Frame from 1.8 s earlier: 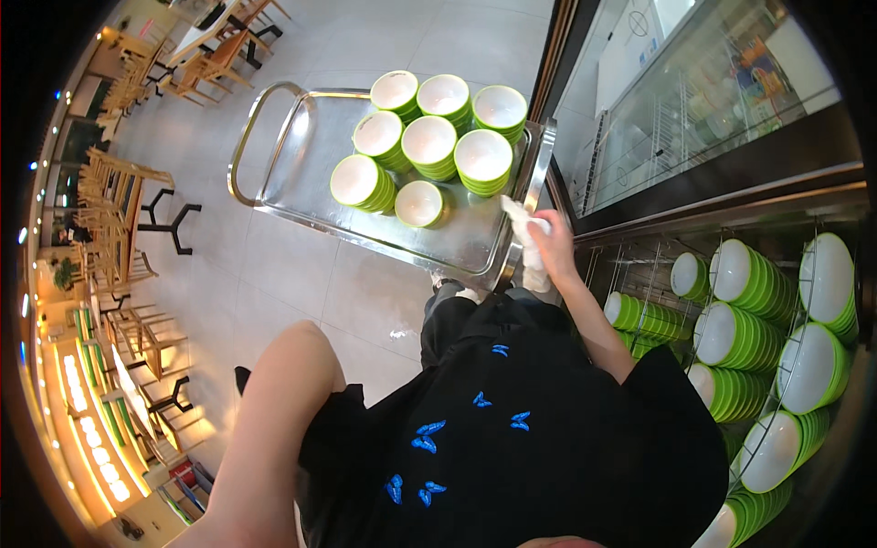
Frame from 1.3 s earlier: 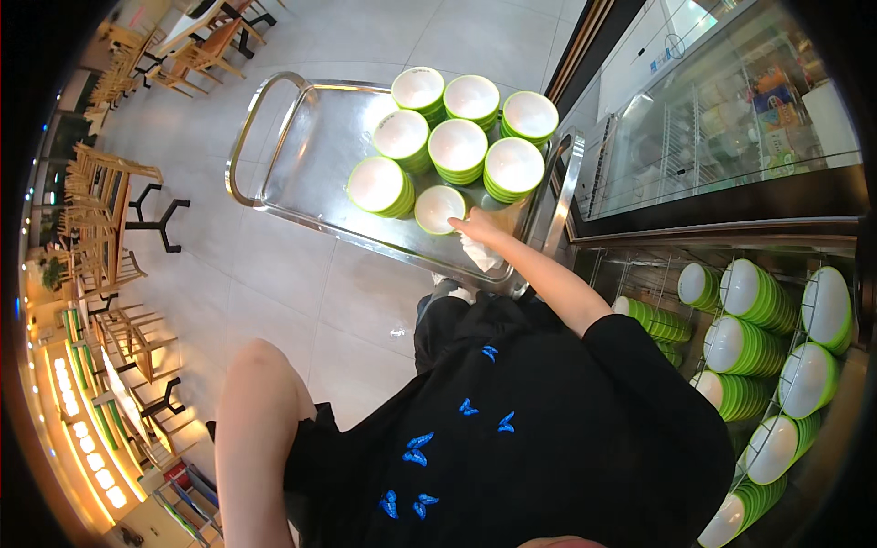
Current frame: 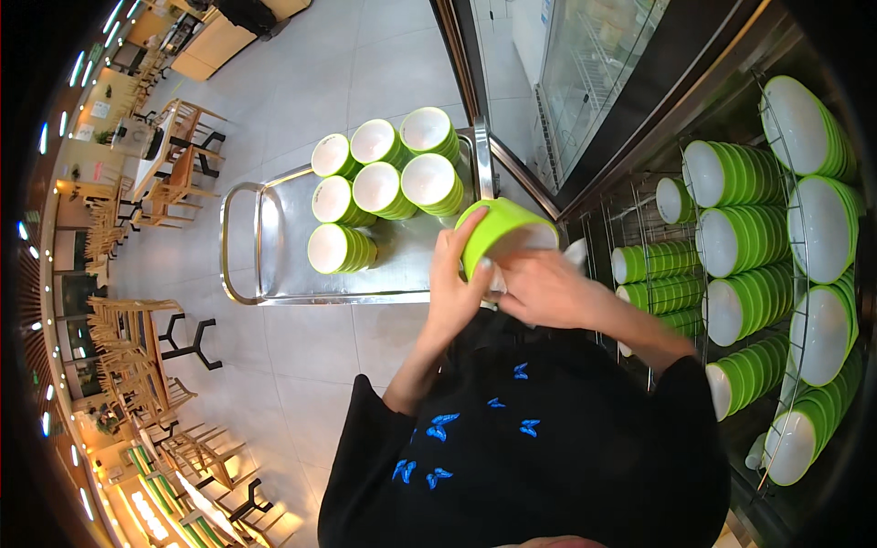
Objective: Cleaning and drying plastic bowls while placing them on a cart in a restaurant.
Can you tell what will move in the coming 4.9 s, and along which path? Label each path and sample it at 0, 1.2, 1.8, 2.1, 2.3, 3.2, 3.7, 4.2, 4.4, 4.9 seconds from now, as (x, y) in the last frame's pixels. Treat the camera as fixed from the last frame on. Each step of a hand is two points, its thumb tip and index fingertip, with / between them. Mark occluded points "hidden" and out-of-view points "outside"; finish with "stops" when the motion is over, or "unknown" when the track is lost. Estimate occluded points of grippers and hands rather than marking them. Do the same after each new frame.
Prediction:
white cloth: (573, 256) (533, 233) (539, 300) (543, 295) (546, 189) (623, 279) (632, 252) (642, 235) (650, 237) (652, 245)
green and white plastic bowl: (508, 240) (495, 278) (517, 226) (516, 234) (541, 268) (643, 225) (658, 205) stops
left hand: (493, 260)/(477, 215) (481, 242)/(506, 235) (504, 229)/(517, 226) (484, 244)/(485, 248) (504, 256)/(504, 258) (561, 289)/(549, 277) (531, 288)/(527, 284) (527, 284)/(521, 283) (514, 283)/(509, 284) (481, 305)/(478, 302)
right hand: (506, 281)/(501, 270) (538, 303)/(536, 264) (558, 247)/(528, 225) (573, 244)/(549, 223) (597, 241)/(564, 223) (641, 245)/(634, 244) (651, 224)/(643, 228) (660, 213)/(656, 228) (652, 206)/(656, 229) (656, 216)/(666, 235)

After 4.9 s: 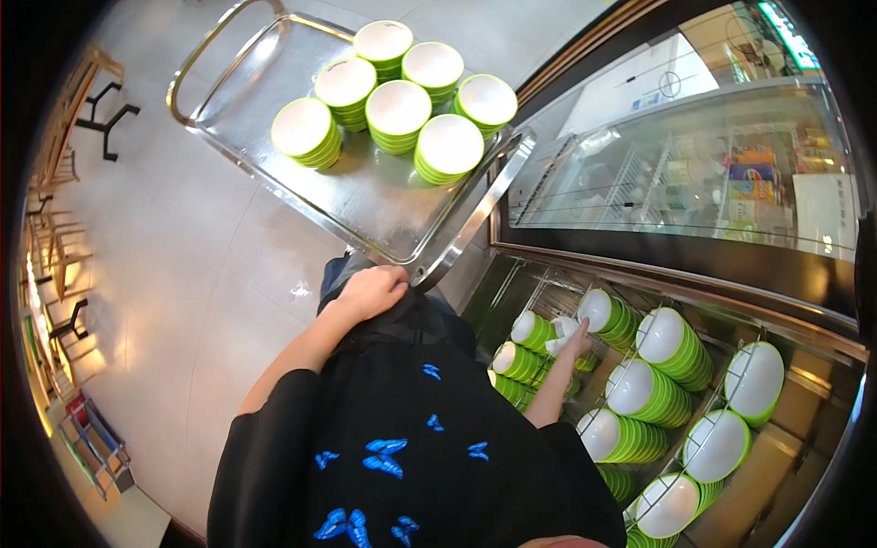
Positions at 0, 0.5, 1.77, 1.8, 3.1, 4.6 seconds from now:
white cloth: (563, 333) (435, 225) (424, 268) (425, 268) (481, 279) (426, 292)
green and white plastic bowl: (302, 127) (302, 127) (392, 203) (389, 204) (448, 267) (421, 226)
stack of green bowls: (312, 141) (312, 141) (399, 224) (396, 225) (387, 196) (387, 196)
left hand: (404, 287)/(401, 281) (365, 248)/(367, 240) (390, 218)/(379, 177) (391, 219)/(373, 174) (443, 226)/(456, 212) (420, 222)/(438, 216)
right hand: (585, 317)/(579, 333) (442, 207)/(453, 197) (427, 224)/(438, 200) (428, 225)/(437, 197) (426, 258)/(427, 244) (469, 227)/(451, 203)

